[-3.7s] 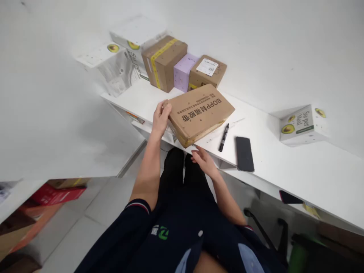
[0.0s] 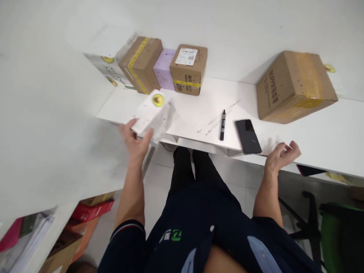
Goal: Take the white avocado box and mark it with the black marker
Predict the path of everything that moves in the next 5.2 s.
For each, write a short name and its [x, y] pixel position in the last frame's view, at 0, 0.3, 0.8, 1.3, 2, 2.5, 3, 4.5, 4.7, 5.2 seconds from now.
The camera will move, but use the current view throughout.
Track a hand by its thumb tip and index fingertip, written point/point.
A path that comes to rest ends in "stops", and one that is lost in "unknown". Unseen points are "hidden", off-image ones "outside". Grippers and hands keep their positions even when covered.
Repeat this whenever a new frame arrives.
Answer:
small white avocado box: [154, 115] [190, 123] [188, 123] [190, 122] [190, 129] [185, 131] stops
left hand: [151, 131]/[135, 120] [183, 139]/[161, 116] [180, 139]/[164, 125] [184, 136]/[164, 118] [173, 135]/[165, 120] [167, 140]/[168, 135] [169, 136]/[169, 138] [178, 137]/[168, 137] stops
right hand: [283, 145]/[290, 142] [257, 137]/[257, 132] [202, 126]/[206, 113] [207, 134]/[210, 121] [210, 129]/[213, 114] [201, 150]/[204, 138] [200, 151]/[203, 139] [199, 153]/[201, 143] stops

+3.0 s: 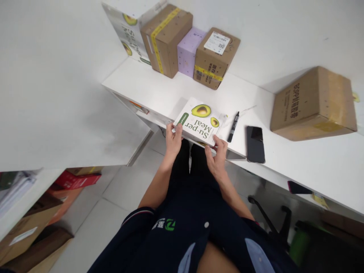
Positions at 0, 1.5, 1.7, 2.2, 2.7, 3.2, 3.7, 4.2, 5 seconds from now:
small white avocado box: [200, 122] [200, 124] [200, 123] [201, 123] [203, 103] [204, 104] [205, 104] [207, 104] [207, 106]
black marker: [233, 127] [233, 127] [233, 127] [233, 127] [233, 127] [233, 127] [234, 126] [234, 121] [236, 110]
left hand: [181, 125]/[178, 127] [188, 128]/[177, 125] [189, 127]/[177, 125] [190, 129]/[176, 125] [202, 127]/[191, 115] [206, 126]/[188, 106] [204, 126]/[194, 113] [205, 122]/[200, 109] [207, 121]/[202, 109]
right hand: [207, 148]/[213, 136] [205, 149]/[209, 139] [205, 149]/[210, 139] [205, 152]/[212, 141] [206, 151]/[207, 142] [211, 148]/[209, 143] [234, 131]/[237, 126] [233, 127]/[232, 119] [225, 110]/[223, 102]

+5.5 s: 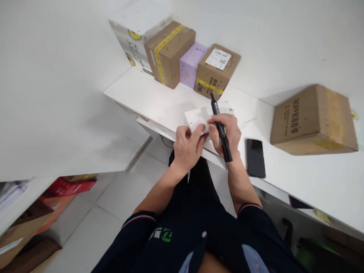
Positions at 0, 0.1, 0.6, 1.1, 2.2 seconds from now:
black marker: [221, 127] [228, 128] [249, 108] [249, 108] [234, 139]
right hand: [210, 126]/[211, 120] [216, 122]/[221, 113] [226, 105]/[221, 114] [224, 106]/[219, 116] [236, 133]/[230, 124]

